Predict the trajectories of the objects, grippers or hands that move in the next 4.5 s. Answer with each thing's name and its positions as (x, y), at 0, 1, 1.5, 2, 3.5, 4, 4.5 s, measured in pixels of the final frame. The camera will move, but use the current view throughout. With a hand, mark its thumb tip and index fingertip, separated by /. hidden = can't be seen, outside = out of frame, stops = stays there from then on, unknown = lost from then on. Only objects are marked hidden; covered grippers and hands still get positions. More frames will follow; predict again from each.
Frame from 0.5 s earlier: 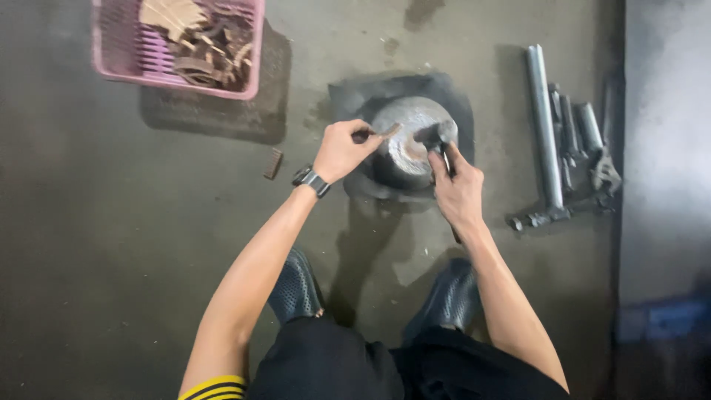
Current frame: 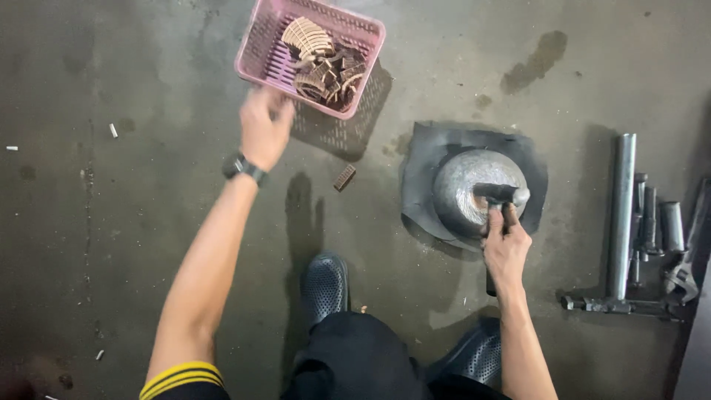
ball-peen hammer: (494, 222) (521, 222) (509, 213) (521, 213) (516, 208) (520, 214) (498, 233)
brown ribbed metal strip: (406, 141) (298, 65) (298, 65) (298, 65) hidden hidden hidden
brown ribbed metal strip: (344, 177) (481, 190) (475, 190) (480, 189) (477, 188) (475, 184) hidden
left hand: (294, 106)/(282, 93) (472, 198)/(476, 182) (472, 196)/(473, 183) (469, 197)/(469, 183) (464, 198)/(464, 184) (470, 193)/(461, 184) (316, 87)/(295, 61)
right hand: (493, 211)/(493, 204) (511, 212)/(524, 199) (497, 209)/(511, 192) (505, 207)/(520, 188) (501, 210)/(517, 192) (503, 211)/(517, 196) (492, 221)/(498, 212)

